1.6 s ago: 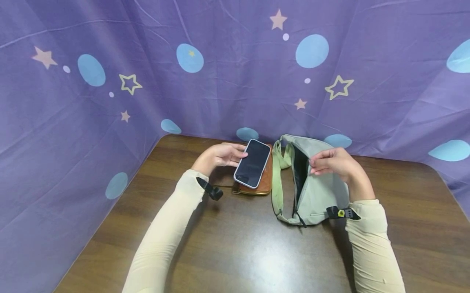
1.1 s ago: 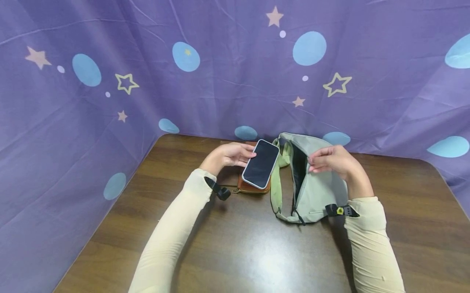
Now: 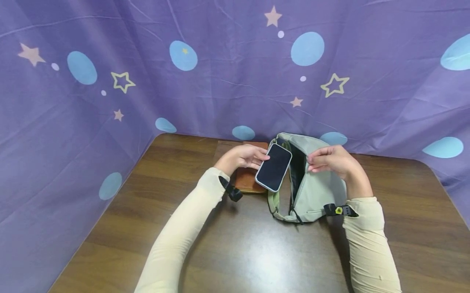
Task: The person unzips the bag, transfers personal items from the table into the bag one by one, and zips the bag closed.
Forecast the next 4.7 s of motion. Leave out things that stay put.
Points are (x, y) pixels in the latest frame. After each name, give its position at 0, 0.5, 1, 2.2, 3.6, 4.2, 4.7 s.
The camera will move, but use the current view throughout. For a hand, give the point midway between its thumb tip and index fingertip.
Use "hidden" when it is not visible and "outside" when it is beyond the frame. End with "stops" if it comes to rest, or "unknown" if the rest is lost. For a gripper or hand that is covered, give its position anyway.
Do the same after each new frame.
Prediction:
black smartphone in pale case: (274, 168) (278, 169) (283, 170) (289, 175) (289, 175) (295, 173) (296, 173)
left hand: (265, 157) (268, 157) (272, 158) (280, 165) (278, 170) (283, 172) (284, 172)

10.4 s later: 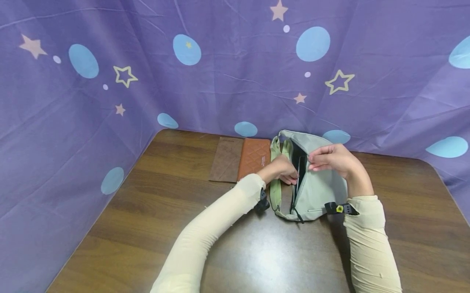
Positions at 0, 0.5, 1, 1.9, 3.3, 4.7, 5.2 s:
left hand: (293, 179) (293, 179) (294, 176) (239, 149) (218, 147) (220, 148) (222, 152)

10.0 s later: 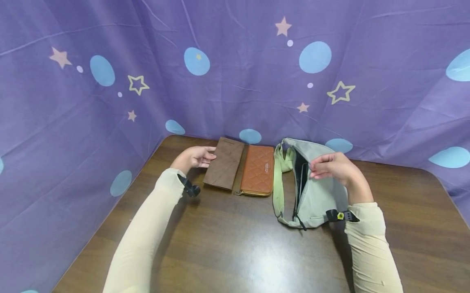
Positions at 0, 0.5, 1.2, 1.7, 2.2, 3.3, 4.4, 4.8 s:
flat dark brown wallet: (224, 164) (226, 162) (236, 161) (244, 163) (258, 171) (275, 175) (282, 179) (284, 180)
left hand: (212, 153) (213, 152) (223, 150) (232, 152) (245, 156) (263, 160) (274, 164) (274, 167)

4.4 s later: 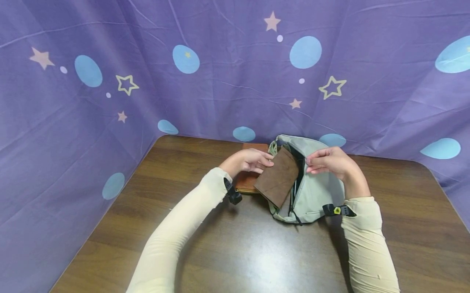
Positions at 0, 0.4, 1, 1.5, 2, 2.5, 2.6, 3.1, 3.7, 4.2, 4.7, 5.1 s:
flat dark brown wallet: (277, 177) (278, 177) (279, 177) (283, 176) (285, 173) (286, 174) stops

